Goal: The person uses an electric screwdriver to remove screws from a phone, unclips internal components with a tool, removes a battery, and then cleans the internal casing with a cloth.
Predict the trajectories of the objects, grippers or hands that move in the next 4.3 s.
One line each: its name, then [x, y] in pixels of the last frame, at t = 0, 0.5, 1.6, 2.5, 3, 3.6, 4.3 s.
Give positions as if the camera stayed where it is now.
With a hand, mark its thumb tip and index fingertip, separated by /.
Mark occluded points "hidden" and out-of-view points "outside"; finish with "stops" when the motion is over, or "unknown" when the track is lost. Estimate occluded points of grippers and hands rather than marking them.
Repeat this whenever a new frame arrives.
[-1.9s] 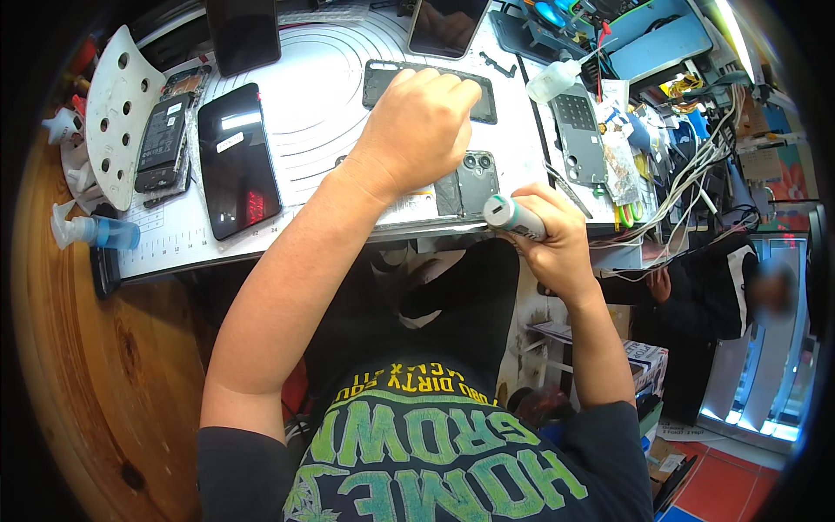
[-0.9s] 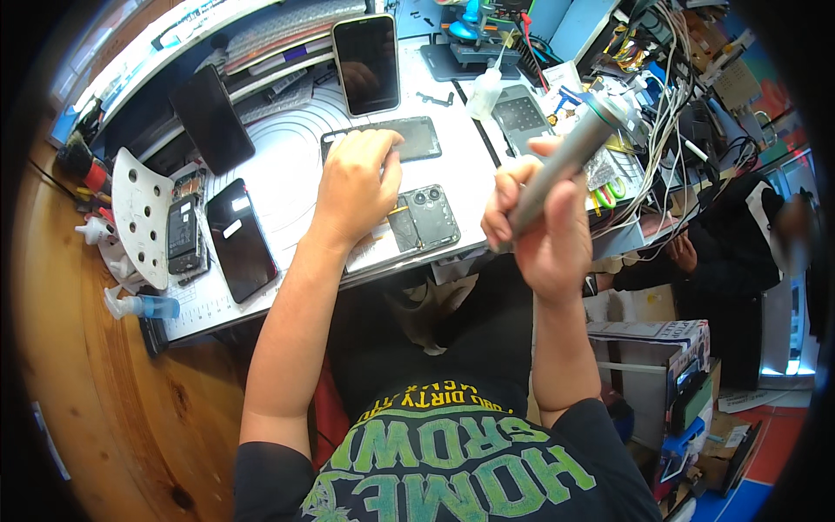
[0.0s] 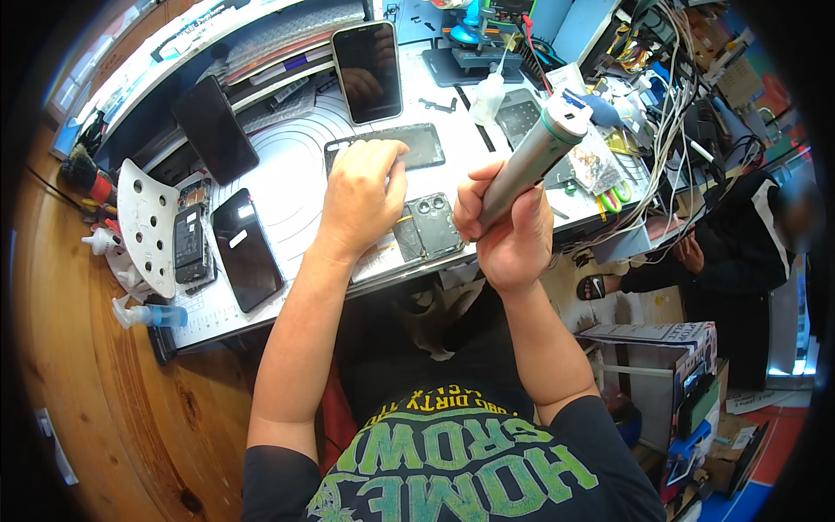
gray electric screwdriver: [527, 163] [520, 161] [524, 162] [506, 170] [521, 169] [516, 170] [513, 172]
left hand: [398, 166]/[403, 152] [398, 166]/[402, 154] [402, 172]/[405, 159] [397, 167]/[401, 157] [399, 170]/[402, 163] [424, 208]/[421, 202] [444, 247]/[450, 235]
right hand: [540, 191]/[469, 169] [533, 191]/[458, 177] [533, 193]/[451, 184] [523, 192]/[451, 199] [541, 192]/[460, 197] [537, 192]/[458, 197] [541, 191]/[468, 195]

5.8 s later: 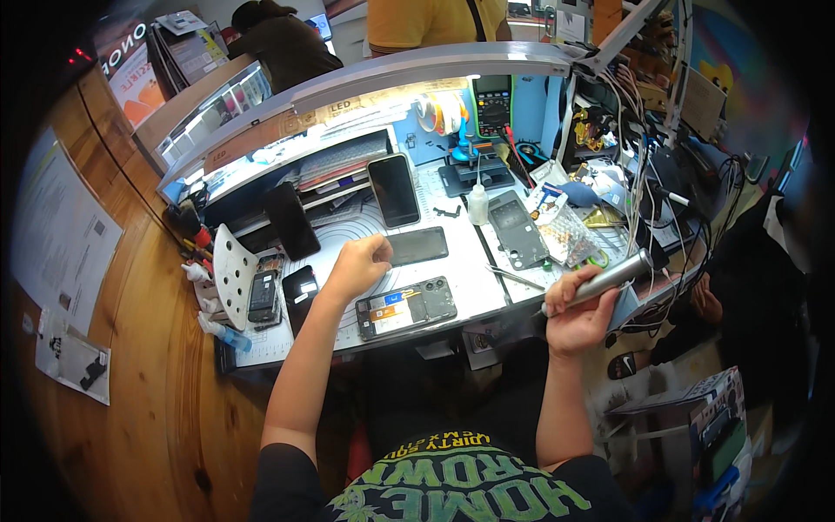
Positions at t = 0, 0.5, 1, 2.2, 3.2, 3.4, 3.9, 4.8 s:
gray electric screwdriver: [603, 281] [626, 207] [589, 214] hidden hidden hidden hidden hidden
opened phone with orange and blue battery label: [406, 308] [406, 308] [406, 305] [387, 255] stops
left hand: [386, 264]/[385, 256] [379, 280]/[378, 263] [409, 329]/[410, 278] [322, 296]/[284, 286] [332, 310]/[280, 289] [306, 304]/[288, 281] [299, 312]/[300, 281] [297, 316]/[299, 283]
right hand: [621, 290]/[581, 273] [622, 227]/[619, 214] [597, 230]/[604, 217] [459, 323]/[454, 311] [343, 317]/[334, 295] [342, 327]/[336, 286] [343, 307]/[344, 286] [358, 331]/[338, 302]

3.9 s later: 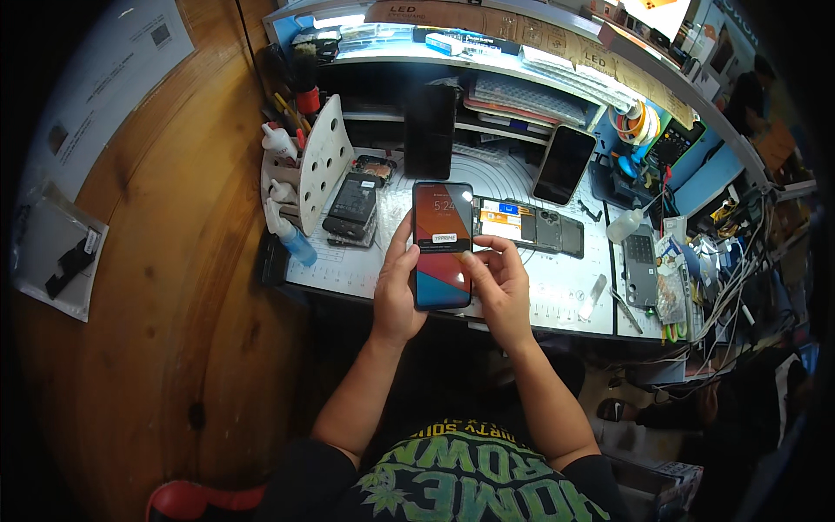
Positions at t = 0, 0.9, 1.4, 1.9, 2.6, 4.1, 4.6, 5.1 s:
right hand: [464, 264]/[470, 239] [469, 298]/[471, 260] [455, 324]/[438, 301] [464, 299]/[465, 260] [435, 313]/[439, 260] [439, 315]/[447, 262] [441, 310]/[455, 256] [445, 310]/[455, 262]

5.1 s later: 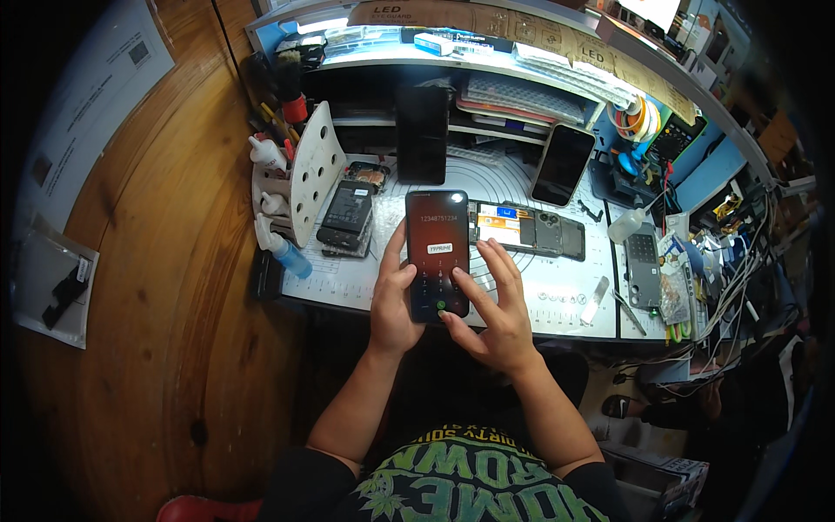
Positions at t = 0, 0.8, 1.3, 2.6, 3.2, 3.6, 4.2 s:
right hand: [443, 319]/[451, 271] [441, 330]/[433, 294] [451, 332]/[432, 307] [485, 290]/[482, 263] [466, 322]/[454, 307] [474, 331]/[462, 318] [481, 335]/[483, 310]

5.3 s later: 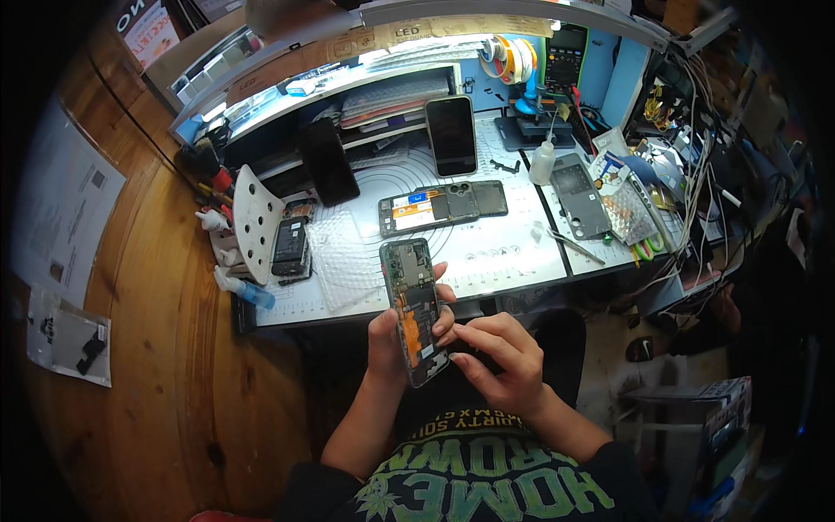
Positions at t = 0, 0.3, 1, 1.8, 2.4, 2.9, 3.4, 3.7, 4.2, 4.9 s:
black backless phone with white screen sticker: [415, 309] [415, 313] [438, 290] [438, 290] [437, 289] [451, 288] [452, 288] [452, 288] [455, 295] [452, 298]
left hand: [385, 311]/[440, 265] [404, 325]/[436, 267] [450, 318]/[411, 249] [450, 319]/[409, 250] [452, 319]/[410, 254] [468, 317]/[422, 258] [470, 316]/[421, 258] [468, 315]/[423, 258] [455, 308]/[431, 261] [442, 299]/[430, 262]

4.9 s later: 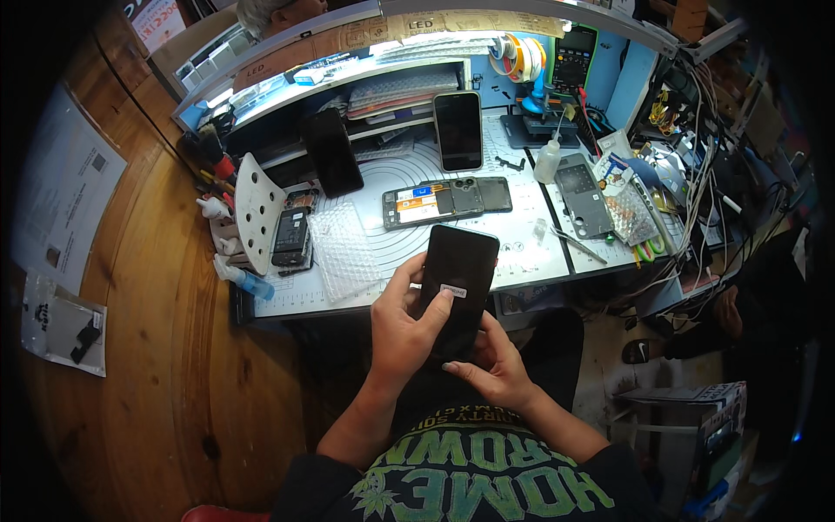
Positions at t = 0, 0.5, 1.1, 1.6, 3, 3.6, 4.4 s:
black backless phone with white screen sticker: [455, 292] [454, 295] [442, 318] [450, 327] [455, 329] [461, 337] [404, 298]
left hand: [446, 292]/[434, 256] [439, 291]/[428, 256] [409, 288]/[475, 280] [411, 297]/[487, 301] [425, 297]/[492, 314] [431, 302]/[490, 313] [394, 297]/[421, 271]
right hand: [451, 368]/[461, 304] [451, 370]/[462, 306] [467, 355]/[469, 318] [506, 330]/[502, 319] [531, 314]/[512, 326] [524, 298]/[507, 309] [574, 264]/[573, 259]

